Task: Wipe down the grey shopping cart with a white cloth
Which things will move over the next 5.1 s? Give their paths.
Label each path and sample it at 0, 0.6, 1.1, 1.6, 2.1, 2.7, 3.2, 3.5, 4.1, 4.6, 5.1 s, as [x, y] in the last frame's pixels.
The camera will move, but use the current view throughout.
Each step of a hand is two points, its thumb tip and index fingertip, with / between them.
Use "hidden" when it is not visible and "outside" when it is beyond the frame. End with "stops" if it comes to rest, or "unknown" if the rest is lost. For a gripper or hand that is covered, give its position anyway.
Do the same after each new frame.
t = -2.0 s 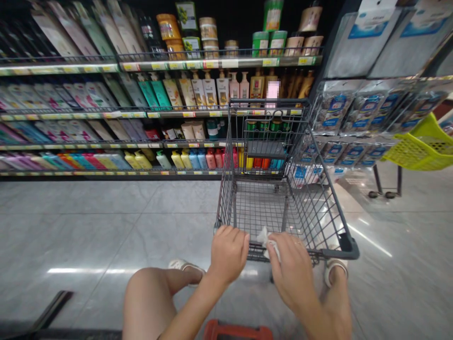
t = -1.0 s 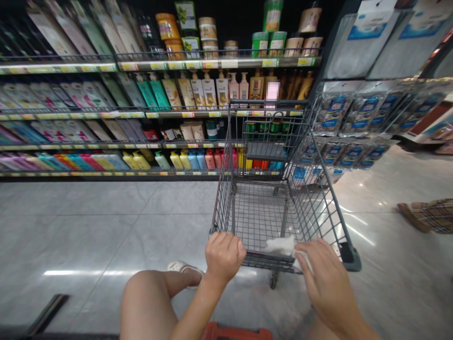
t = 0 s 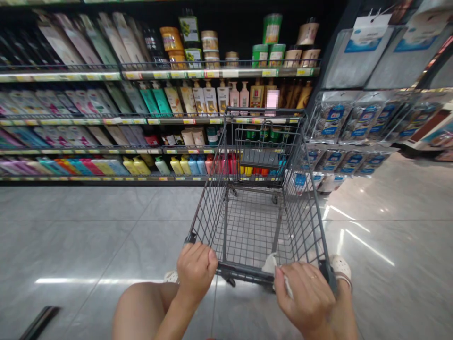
grey shopping cart: [256, 200] [244, 191] [241, 193] [241, 192] [242, 189] stops
white cloth: [275, 267] [261, 246] [269, 246] [283, 245] [306, 250] [293, 253] [298, 237] [285, 251] [308, 227] [302, 232] [276, 245]
left hand: [209, 250]/[212, 267] [202, 233]/[202, 249] [202, 238]/[204, 254] [203, 237]/[206, 252] [203, 237]/[206, 252] [203, 237]/[205, 253] [207, 237]/[209, 251] [208, 237]/[209, 252] [207, 236]/[210, 251] [208, 234]/[210, 248] [210, 233]/[212, 248]
right hand: [280, 268]/[279, 275] [268, 245]/[268, 247] [282, 252]/[272, 241] [302, 246]/[294, 241] [320, 239]/[330, 232] [295, 263]/[283, 246] [304, 242]/[299, 227] [301, 272]/[284, 254] [319, 231]/[301, 215] [306, 247]/[299, 242] [286, 264]/[283, 246]

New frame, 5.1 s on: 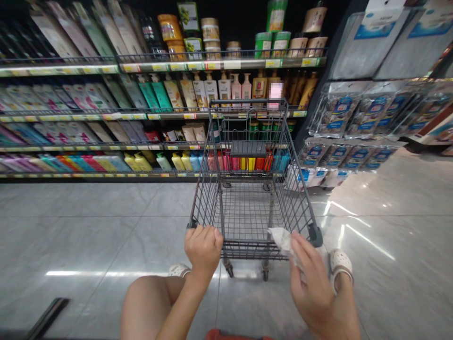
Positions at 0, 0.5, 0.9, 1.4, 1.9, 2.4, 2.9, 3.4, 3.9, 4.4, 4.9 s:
white cloth: [283, 241] [306, 236] [266, 236] [307, 232] [222, 232] [270, 242] [336, 236] [317, 243] [305, 238] [281, 233] [266, 231]
left hand: [214, 229]/[216, 244] [216, 228]/[218, 242] [219, 227]/[221, 240] [236, 240]/[223, 241] [224, 232]/[222, 242] [235, 237]/[224, 240] [235, 236]/[224, 240] [235, 235]/[224, 239] [235, 237]/[223, 240] [236, 237]/[224, 241] [221, 248]/[219, 231]
right hand: [293, 259]/[291, 241] [306, 254]/[295, 240] [277, 250]/[271, 230] [302, 246]/[300, 230] [229, 236]/[221, 223] [280, 248]/[265, 237] [334, 242]/[339, 229] [302, 254]/[320, 242] [303, 250]/[321, 235] [282, 246]/[273, 227] [271, 236]/[267, 219]

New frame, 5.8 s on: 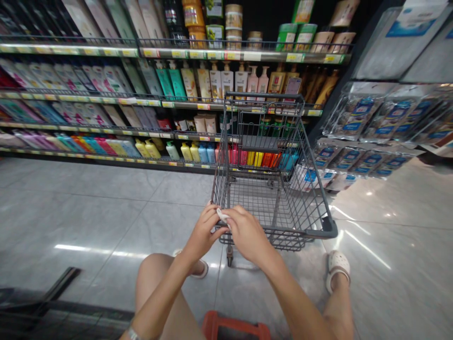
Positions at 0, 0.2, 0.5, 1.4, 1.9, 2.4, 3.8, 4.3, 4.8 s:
grey shopping cart: [263, 176] [264, 177] [265, 178] [265, 175] [266, 174] [265, 181] [261, 187] stops
white cloth: [223, 216] [235, 221] [264, 225] [255, 222] [288, 235] [322, 244] [303, 176] [304, 207] [312, 235]
left hand: [227, 226]/[228, 217] [230, 228]/[225, 225] [232, 229]/[226, 225] [246, 228]/[239, 226] [245, 227]/[239, 225] [236, 233]/[230, 232] [318, 269]/[301, 265] stops
right hand: [229, 219]/[217, 214] [241, 220]/[231, 222] [264, 223]/[258, 229] [263, 220]/[252, 222] [300, 230]/[283, 226] [342, 249]/[322, 239] [304, 175]/[296, 168] [305, 203]/[295, 194] [312, 245]/[297, 231]

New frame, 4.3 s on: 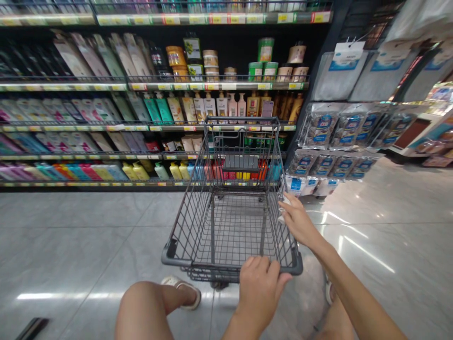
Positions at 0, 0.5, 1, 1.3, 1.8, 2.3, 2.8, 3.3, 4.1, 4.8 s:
white cloth: [283, 215] [288, 241] [284, 221] [283, 201] [286, 193] [310, 209] [291, 203] [287, 219] [283, 247] [281, 252]
left hand: [291, 273]/[278, 275] [291, 273]/[278, 275] [291, 274]/[279, 276] [292, 273]/[279, 273] [292, 270]/[281, 272] [292, 271]/[280, 273] [292, 271]/[280, 274] [290, 263]/[280, 266] [256, 259]/[254, 259] [258, 259]/[255, 260]
right hand: [283, 211]/[275, 204] [288, 251]/[276, 239] [283, 219]/[273, 210] [281, 200]/[280, 184] [283, 192]/[281, 192] [307, 207]/[309, 199] [301, 206]/[286, 199] [296, 235]/[278, 227] [290, 264]/[275, 248] [287, 265]/[276, 251]

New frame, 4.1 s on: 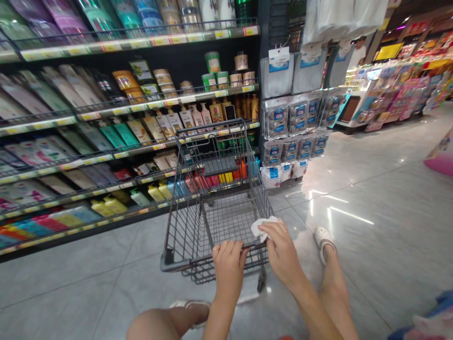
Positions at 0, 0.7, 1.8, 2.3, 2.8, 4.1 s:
white cloth: [262, 228] [261, 232] [244, 236] [275, 234] [283, 228] [280, 202]
right hand: [270, 239]/[256, 230] [268, 241]/[257, 233] [250, 260]/[238, 241] [285, 240]/[273, 233] [289, 222]/[293, 212] [282, 216]/[275, 208]

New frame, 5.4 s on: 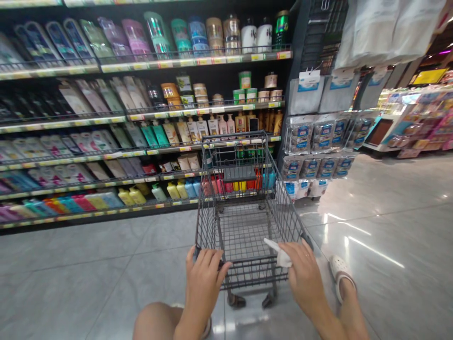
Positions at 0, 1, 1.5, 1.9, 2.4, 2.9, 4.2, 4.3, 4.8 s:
grey shopping cart: [242, 212] [254, 214] stops
white cloth: [280, 254] [258, 261] [291, 244] [246, 265] [266, 264] [281, 248] [242, 272] [246, 271] [272, 257]
left hand: [226, 261]/[224, 256] [246, 270]/[244, 267] [248, 270]/[247, 268] [245, 271]/[247, 270] [247, 272]/[246, 269] [248, 272]/[246, 269] [243, 280]/[251, 267] [242, 279]/[249, 272] [246, 278]/[250, 275]
right hand: [295, 265]/[277, 248] [271, 269]/[255, 255] [300, 250]/[290, 241] [257, 267]/[246, 259] [282, 273]/[263, 257] [290, 255]/[279, 242] [261, 283]/[243, 268] [262, 281]/[245, 271] [285, 265]/[268, 252]

